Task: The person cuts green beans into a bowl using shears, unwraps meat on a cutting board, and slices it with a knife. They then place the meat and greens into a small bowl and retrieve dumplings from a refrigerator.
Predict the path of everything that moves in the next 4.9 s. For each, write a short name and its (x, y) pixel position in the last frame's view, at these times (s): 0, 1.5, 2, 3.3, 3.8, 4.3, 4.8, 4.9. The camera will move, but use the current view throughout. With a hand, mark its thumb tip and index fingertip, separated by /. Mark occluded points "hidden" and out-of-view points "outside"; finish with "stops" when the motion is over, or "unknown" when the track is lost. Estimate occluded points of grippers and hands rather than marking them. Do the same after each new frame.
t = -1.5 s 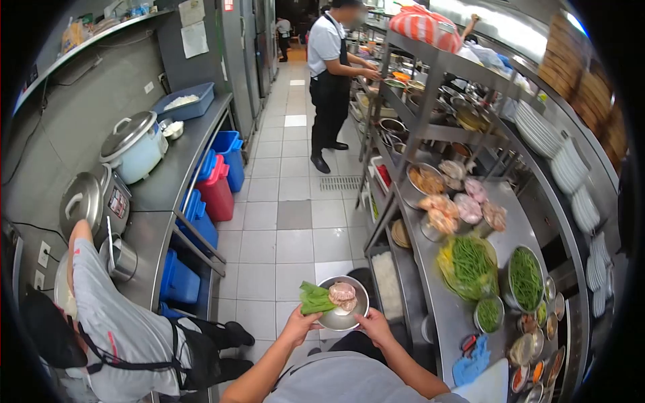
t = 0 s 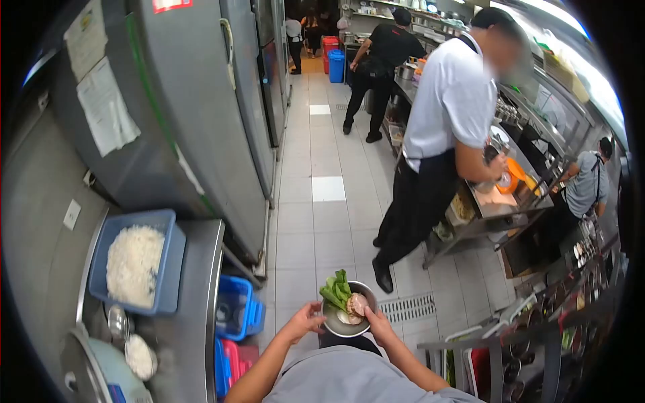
small steel bowl with greens and meat: (349, 308) (306, 95) (298, 85) (311, 78) (329, 85) (348, 93) (308, 92) (295, 88)
grey refrigerator door: (202, 126) (202, 126) (202, 126) (244, 68) (287, 69) stops
left hand: (325, 315)/(323, 302) (300, 95)/(298, 97) (293, 86)/(291, 87) (315, 76)/(312, 80) (326, 86)/(325, 88) (347, 90)/(349, 95) (315, 88)/(312, 94) (303, 85)/(300, 90)
right hand: (367, 305)/(361, 303) (366, 128)/(366, 128) (313, 63)/(313, 66) (263, 45)/(266, 49) (236, 53)/(231, 55) (235, 60)/(230, 63) (238, 57)/(234, 58) (235, 57)/(231, 57)

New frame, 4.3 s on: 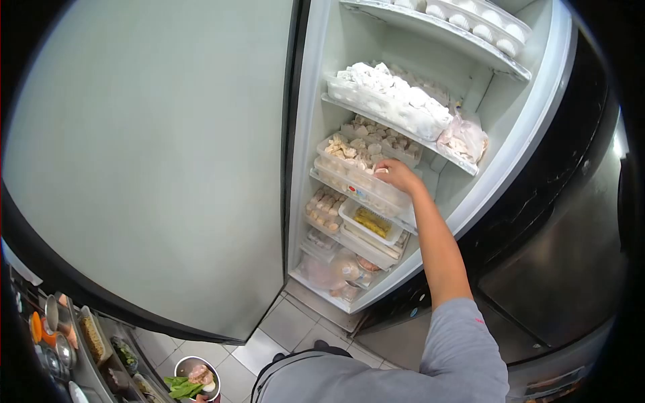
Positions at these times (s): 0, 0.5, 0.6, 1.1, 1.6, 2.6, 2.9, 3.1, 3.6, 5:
small steel bowl with greens and meat: (197, 379) (266, 338) (284, 316) (337, 255) (290, 270) (288, 272) (290, 273) (300, 270) (299, 269) (278, 273)
handful of cream-colored dumplings: (382, 169) (385, 169) (390, 164) (331, 248) (288, 257) (285, 260) (288, 261) (298, 258) (297, 257) hidden
handful of pinkish dumplings: hidden hidden hidden hidden hidden hidden hidden (390, 141) (404, 142) (280, 269)
left hand: (204, 389)/(197, 379) (258, 351)/(250, 335) (271, 329)/(263, 312) (324, 265)/(317, 248) (278, 285)/(275, 268) (274, 286)/(271, 270) (277, 287)/(274, 271) (285, 282)/(283, 266) (283, 281)/(281, 266) (263, 282)/(266, 266)
right hand: (375, 172)/(378, 168) (379, 175)/(382, 167) (382, 169)/(384, 162) (340, 227)/(335, 223) (403, 157)/(402, 150) (389, 143)/(399, 123) (393, 138)/(402, 120) (395, 130)/(405, 116) (431, 122)/(415, 107) (417, 113)/(411, 105)

